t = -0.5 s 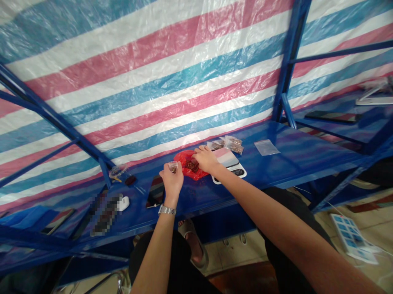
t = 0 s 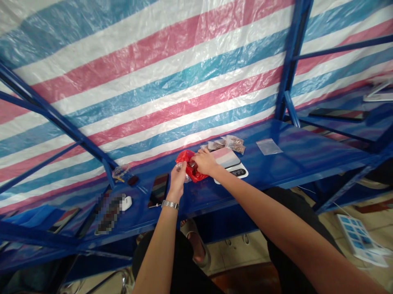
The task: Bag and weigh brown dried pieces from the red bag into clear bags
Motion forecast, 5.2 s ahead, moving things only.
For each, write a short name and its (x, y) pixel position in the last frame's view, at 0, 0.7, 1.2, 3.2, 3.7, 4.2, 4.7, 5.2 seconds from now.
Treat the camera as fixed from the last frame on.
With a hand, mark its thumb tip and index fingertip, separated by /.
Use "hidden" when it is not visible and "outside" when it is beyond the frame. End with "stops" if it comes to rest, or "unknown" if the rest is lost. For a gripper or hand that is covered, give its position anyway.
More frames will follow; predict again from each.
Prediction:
right hand: (197, 165)/(194, 162) (196, 166)/(193, 164) (193, 160)/(185, 157) (200, 168)/(194, 168) (198, 171)/(193, 167) (199, 169)/(195, 168) (199, 173)/(193, 171) (192, 163)/(187, 161)

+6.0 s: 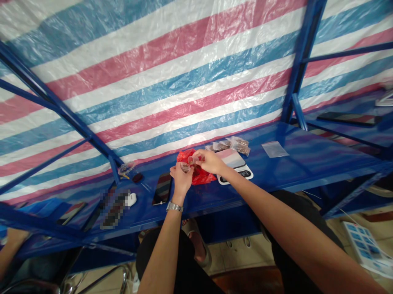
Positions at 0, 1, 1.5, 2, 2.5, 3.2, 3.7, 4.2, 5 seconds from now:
red plastic bag: (198, 171) (198, 171) (198, 171) (198, 171) (198, 171) (198, 171) (198, 171) (190, 169) (193, 170)
small clear zip bag: (185, 169) (194, 161) (193, 163) (195, 155) (194, 162) (192, 166) (173, 165) (178, 176) (182, 169)
small clear scoop cup: (192, 161) hidden hidden hidden hidden hidden (194, 170) (193, 170) (188, 161)
left hand: (191, 168)/(187, 168) (192, 159)/(190, 149) (188, 156)/(191, 152) (200, 162)/(197, 153) (188, 155)/(196, 155) (190, 157)/(191, 156) (178, 162)/(173, 167) (185, 176)/(182, 173) (190, 167)/(186, 166)
right hand: (198, 163)/(193, 159) (198, 151)/(195, 153) (196, 152)/(194, 153) (201, 147)/(197, 146) (196, 150)/(193, 150) (194, 154)/(190, 155) (197, 172)/(193, 172) (198, 171)/(192, 171) (191, 164)/(184, 161)

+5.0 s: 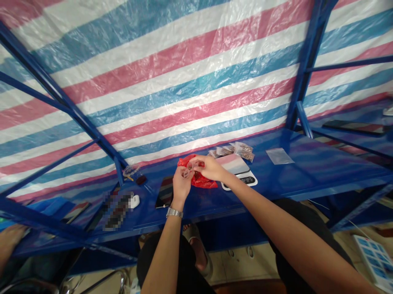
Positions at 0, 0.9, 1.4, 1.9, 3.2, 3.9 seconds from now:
red plastic bag: (198, 175) (198, 175) (198, 175) (198, 175) (200, 172) (205, 170)
small clear zip bag: (185, 173) (184, 172) (194, 173) hidden (236, 166) (232, 166)
small clear scoop cup: (192, 165) (195, 169) (197, 170) stops
left hand: (194, 171)/(190, 170) (191, 170)/(187, 169) (188, 161)/(190, 159) (189, 162)/(188, 160) (181, 168)/(182, 164) (191, 164)/(196, 163)

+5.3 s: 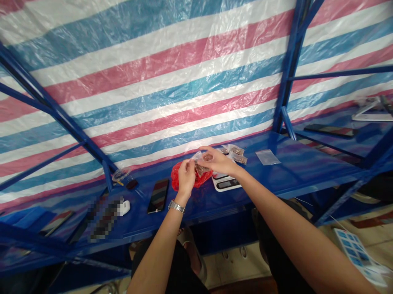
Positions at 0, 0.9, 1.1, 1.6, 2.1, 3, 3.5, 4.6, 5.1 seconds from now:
small clear zip bag: (200, 165) (202, 165) (202, 165) (203, 166) (204, 168) (235, 152) hidden (234, 146) (234, 146)
small clear zip bag: (268, 157) (268, 157) (268, 157) (268, 157) (268, 157) (268, 157) (268, 157) (204, 184) (186, 175)
left hand: (194, 160)/(197, 163) (196, 158)/(198, 160) (196, 158)/(197, 159) (200, 161)/(200, 161) (199, 161)/(200, 161) (199, 161)/(205, 160) (199, 162)/(205, 162) (209, 171)/(214, 169) (190, 164)/(192, 163)
right hand: (200, 162)/(198, 151) (202, 157)/(204, 159) (203, 156)/(204, 158) (203, 159)/(201, 162) (201, 160)/(199, 162) (235, 157)/(229, 156) unknown

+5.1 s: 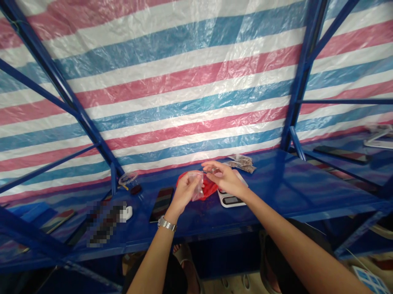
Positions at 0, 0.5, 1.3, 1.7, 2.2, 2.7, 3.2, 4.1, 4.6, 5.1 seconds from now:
red plastic bag: (199, 186) (193, 187) (193, 189) (195, 189) (198, 191) (202, 191) (203, 193) (199, 190) (195, 192) (195, 192)
small clear zip bag: (196, 185) (178, 181) (180, 180) (183, 181) (183, 182) (186, 184) (188, 185) (186, 183) (188, 178) (197, 181)
small clear scoop cup: hidden (198, 185) (195, 187) (198, 185) (199, 187) (205, 189) (205, 191) (202, 188) (200, 176) (202, 179)
left hand: (200, 174)/(201, 174) (184, 180)/(180, 179) (186, 187)/(184, 181) (187, 189)/(187, 183) (190, 191)/(188, 184) (193, 191)/(191, 185) (195, 192)/(193, 186) (192, 182)/(189, 180) (190, 180)/(189, 173) (198, 184)/(199, 173)
right hand: (209, 175)/(201, 168) (203, 184)/(198, 186) (198, 189)/(193, 183) (200, 184)/(200, 177) (204, 188)/(199, 185) (212, 192)/(204, 189) (212, 193)/(205, 189) (208, 190)/(200, 187) (204, 179)/(198, 173) (207, 180)/(195, 176)

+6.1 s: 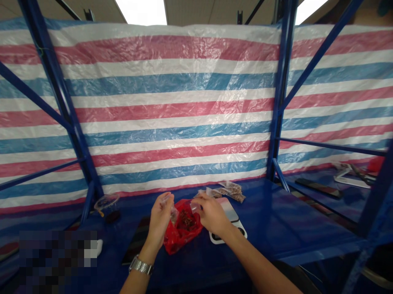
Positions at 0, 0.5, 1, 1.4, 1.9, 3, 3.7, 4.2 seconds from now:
red plastic bag: (183, 226) (186, 227) (189, 227) (191, 225) (191, 225) hidden (189, 223) (183, 222)
small clear zip bag: (172, 212) (173, 216) (174, 219) (177, 214) (176, 216) hidden (175, 213) (163, 206)
small clear scoop cup: (195, 207) (193, 219) (193, 219) (194, 217) (198, 215) (195, 220) (193, 219) (193, 212)
right hand: (200, 210)/(189, 203) (199, 222)/(189, 218) (199, 222)/(192, 219) (197, 219)/(193, 216) (204, 215)/(199, 213) (200, 222)/(193, 216) (195, 222)/(190, 219) (196, 214)/(193, 211)

